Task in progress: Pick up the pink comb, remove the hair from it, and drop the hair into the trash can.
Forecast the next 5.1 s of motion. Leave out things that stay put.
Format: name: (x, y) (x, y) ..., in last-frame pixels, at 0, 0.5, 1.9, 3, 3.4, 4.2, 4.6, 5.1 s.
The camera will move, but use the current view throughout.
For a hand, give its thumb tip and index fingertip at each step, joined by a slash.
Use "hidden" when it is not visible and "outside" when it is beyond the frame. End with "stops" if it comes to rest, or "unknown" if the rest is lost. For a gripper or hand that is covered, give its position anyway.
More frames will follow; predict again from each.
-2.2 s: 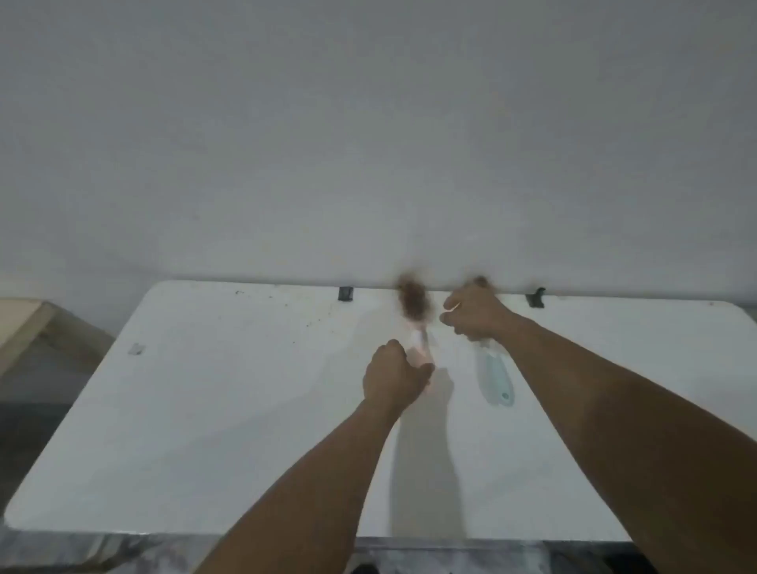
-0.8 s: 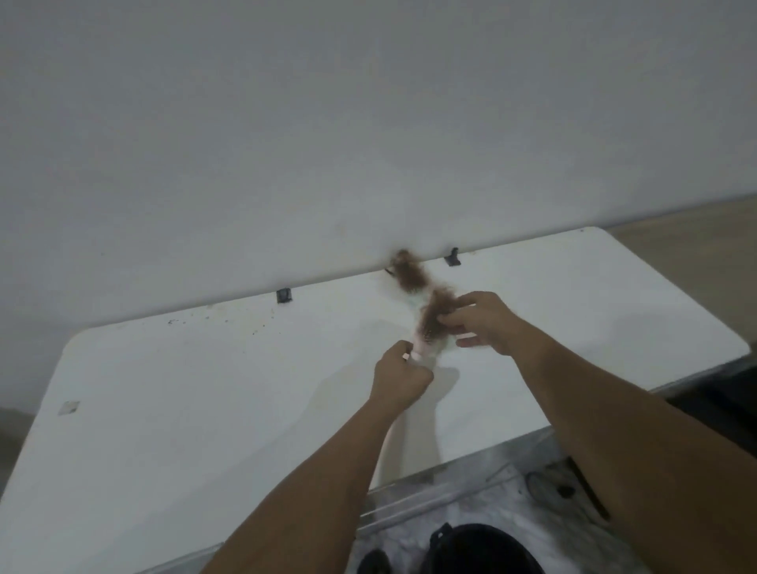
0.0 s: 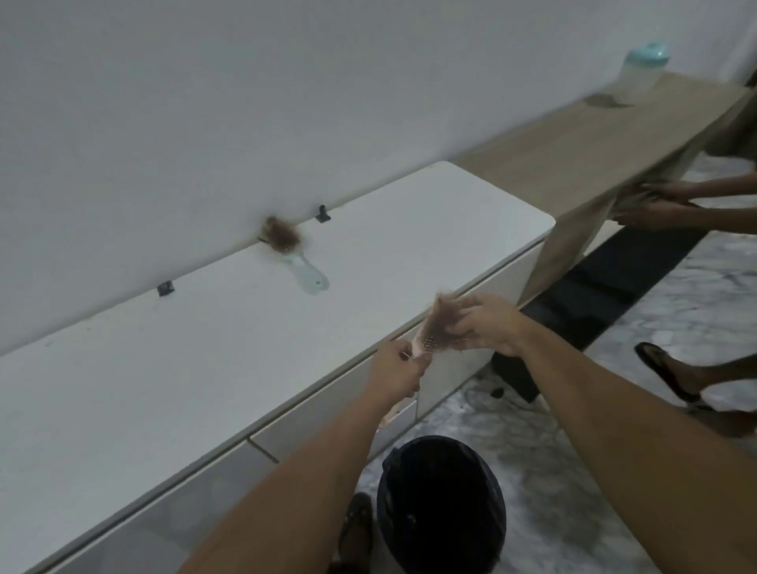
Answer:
pink comb: (420, 349) (446, 391) (419, 480) (419, 460) (425, 460) (430, 455) stops
clump of brown hair: (441, 322) (470, 379) (444, 489) (447, 484) (453, 479) (457, 472) (457, 476) (454, 467)
left hand: (428, 356)/(421, 364) (443, 401)/(443, 406) (438, 485)/(421, 492) (439, 468)/(422, 469) (447, 471)/(429, 466) (448, 463)/(434, 459) (447, 457)/(429, 458) (444, 460)/(437, 463)
right hand: (450, 336)/(448, 314) (490, 366)/(483, 375) (448, 493)/(448, 488) (458, 510)/(450, 503) (447, 481)/(464, 462) (452, 473)/(469, 465) (469, 475)/(471, 475) (449, 473)/(465, 463)

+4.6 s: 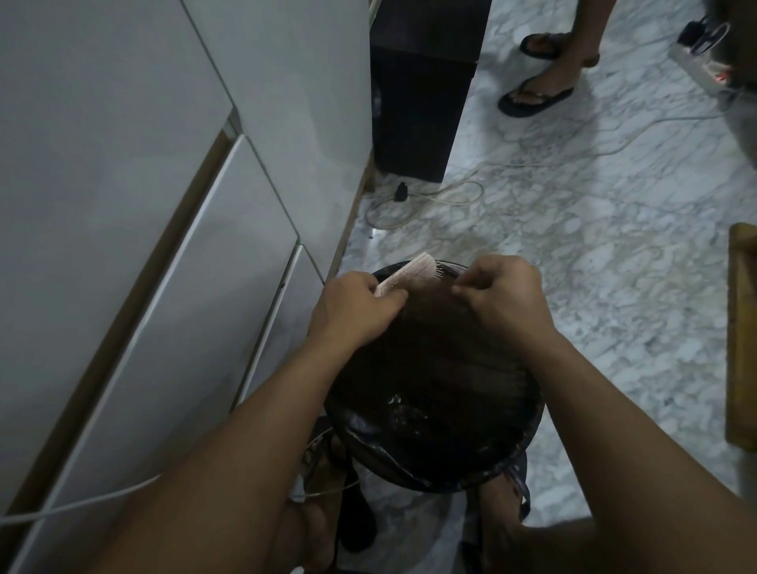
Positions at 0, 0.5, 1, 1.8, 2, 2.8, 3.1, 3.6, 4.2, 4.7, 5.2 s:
pink comb: (371, 299) (377, 299) (374, 300) (376, 298) (383, 308) (387, 311) (394, 308) (386, 295) (393, 305) (399, 311) (392, 301)
clump of brown hair: (438, 303) (426, 294) (431, 310) (442, 348) (440, 336) (443, 348) (443, 342) (443, 359) hidden hidden hidden
left hand: (404, 287)/(376, 311) (404, 295)/(394, 309) (399, 291)/(386, 311) (374, 299)/(391, 302) (384, 308)/(401, 310) (384, 313)/(403, 313) (393, 312)/(409, 308) (391, 295)/(409, 295) (390, 303)/(408, 300) (405, 319)/(415, 303) (399, 302)/(403, 290)
right hand: (455, 287)/(457, 285) (425, 308)/(440, 272) (450, 313)/(443, 306) (450, 363)/(445, 335) (448, 337)/(440, 326) (446, 341)/(441, 339) (440, 336)/(433, 324) (451, 354)/(446, 373) (462, 346)/(439, 327) (439, 316)/(430, 292) (442, 318)/(435, 334)

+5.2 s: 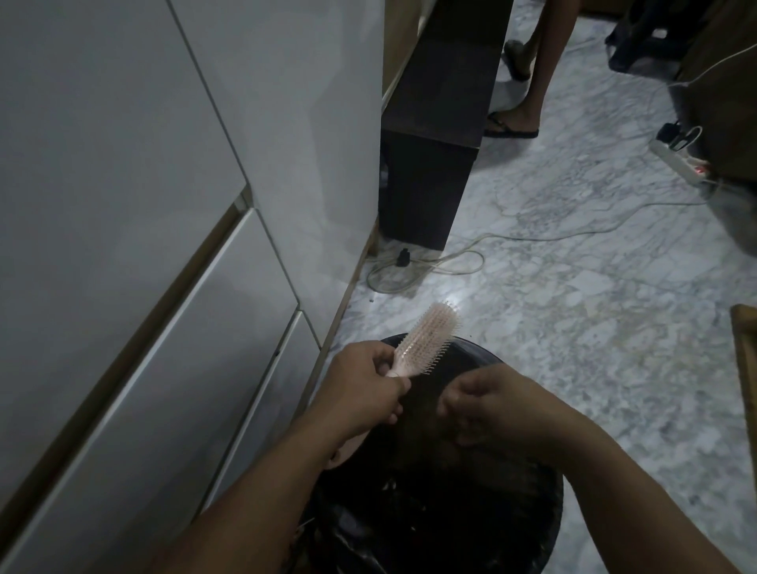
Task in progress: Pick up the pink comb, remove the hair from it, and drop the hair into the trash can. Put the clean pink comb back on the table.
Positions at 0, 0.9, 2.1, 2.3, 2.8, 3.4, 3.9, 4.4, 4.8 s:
pink comb: (393, 379) (395, 407) hidden hidden hidden hidden hidden hidden hidden
left hand: (401, 381)/(406, 367) (414, 419)/(419, 384) unknown
right hand: (447, 402)/(440, 421) (454, 347)/(461, 320) unknown

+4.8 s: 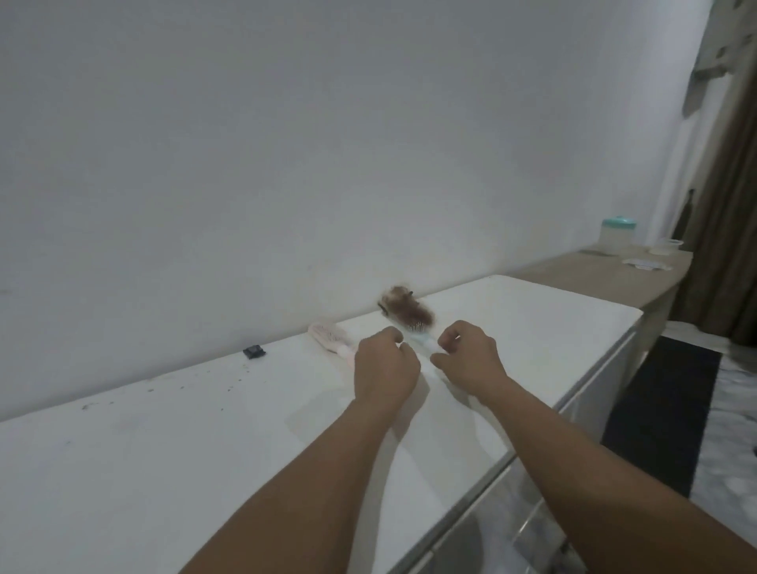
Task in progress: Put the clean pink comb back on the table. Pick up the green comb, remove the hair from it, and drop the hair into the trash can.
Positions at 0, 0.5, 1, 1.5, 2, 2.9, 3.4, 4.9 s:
pale green comb: (425, 341) (540, 395) outside outside outside outside outside outside
clump of brown hair: (407, 309) (507, 334) (681, 490) outside outside outside outside outside
left hand: (399, 347)/(401, 340) (534, 392)/(538, 399) (684, 549)/(682, 556) outside outside outside outside outside
right hand: (438, 357)/(440, 346) (545, 425)/(573, 414) (755, 565)/outside outside outside outside outside outside

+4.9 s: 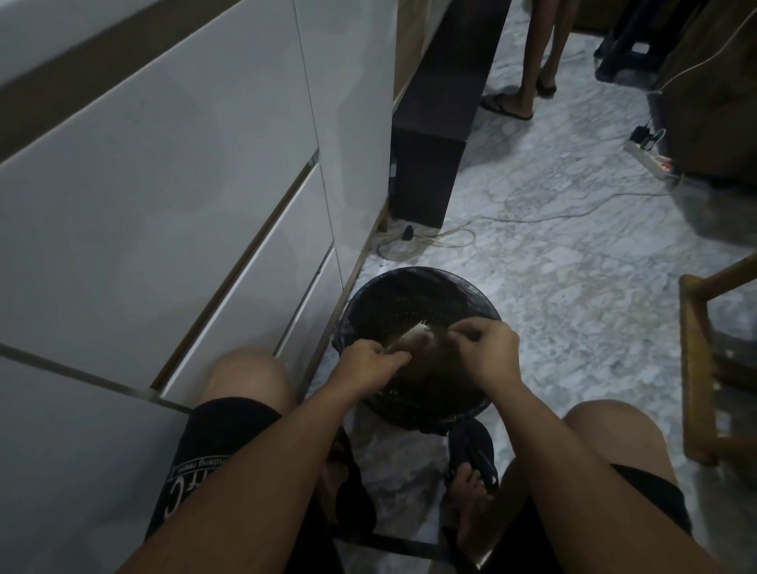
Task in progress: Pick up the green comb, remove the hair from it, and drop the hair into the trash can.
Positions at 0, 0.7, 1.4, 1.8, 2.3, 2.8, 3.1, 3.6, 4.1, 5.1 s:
clump of brown hair: (428, 348) (431, 351) (425, 349) (416, 344) (421, 348) (429, 345) (414, 337) (429, 337) stops
left hand: (408, 353)/(393, 370) (407, 354)/(391, 368) (398, 346)/(387, 364) (405, 333)/(396, 356) (408, 339)/(393, 356) (410, 344)/(397, 362) (397, 339)/(389, 349) (422, 352)/(416, 328) (407, 341)/(410, 335) (413, 339)/(411, 322)
right hand: (452, 333)/(447, 330) (467, 332)/(459, 330) (456, 338)/(449, 338) (427, 353)/(438, 316) (420, 363)/(436, 339) (457, 332)/(456, 331) (433, 346)/(424, 322) (448, 337)/(437, 328) (446, 335)/(440, 317) (432, 341)/(434, 330)

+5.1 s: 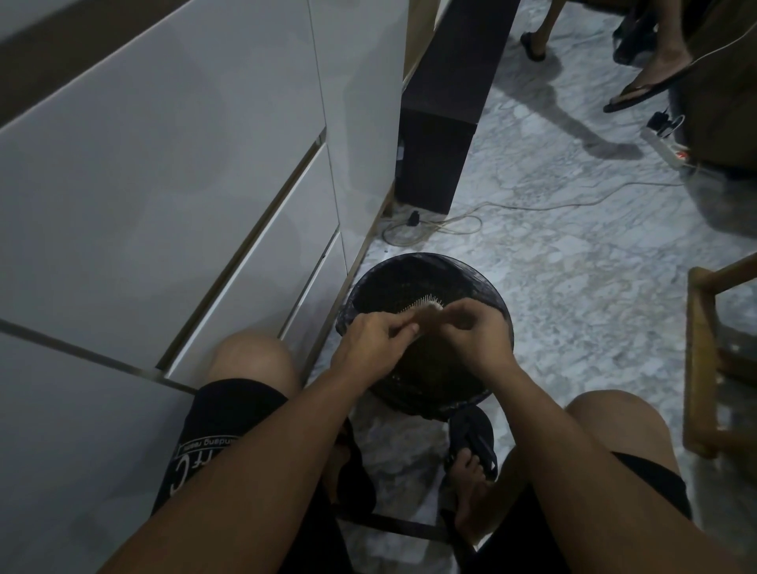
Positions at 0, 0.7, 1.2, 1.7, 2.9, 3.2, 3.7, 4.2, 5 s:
pale green comb: (395, 334) (397, 331) (399, 330) (394, 327) (393, 325) (395, 326) (395, 324) (386, 321) (388, 324)
clump of brown hair: (429, 321) (432, 321) (446, 328) (436, 324) (433, 325) (439, 325) (436, 320) (430, 321) (449, 321)
left hand: (419, 325)/(417, 307) (412, 321)/(413, 317) (417, 323)/(413, 314) (420, 318)/(410, 297) (423, 317)/(419, 309) (418, 322)/(417, 306) (417, 317)/(418, 300) (409, 309)/(409, 295) (398, 320)/(402, 295)
right hand: (438, 327)/(440, 316) (438, 328)/(438, 298) (472, 313)/(464, 304) (456, 319)/(445, 310) (442, 316)/(450, 302) (452, 309)/(452, 313) (429, 331)/(444, 305) (441, 328)/(441, 316) (463, 312)/(466, 316)

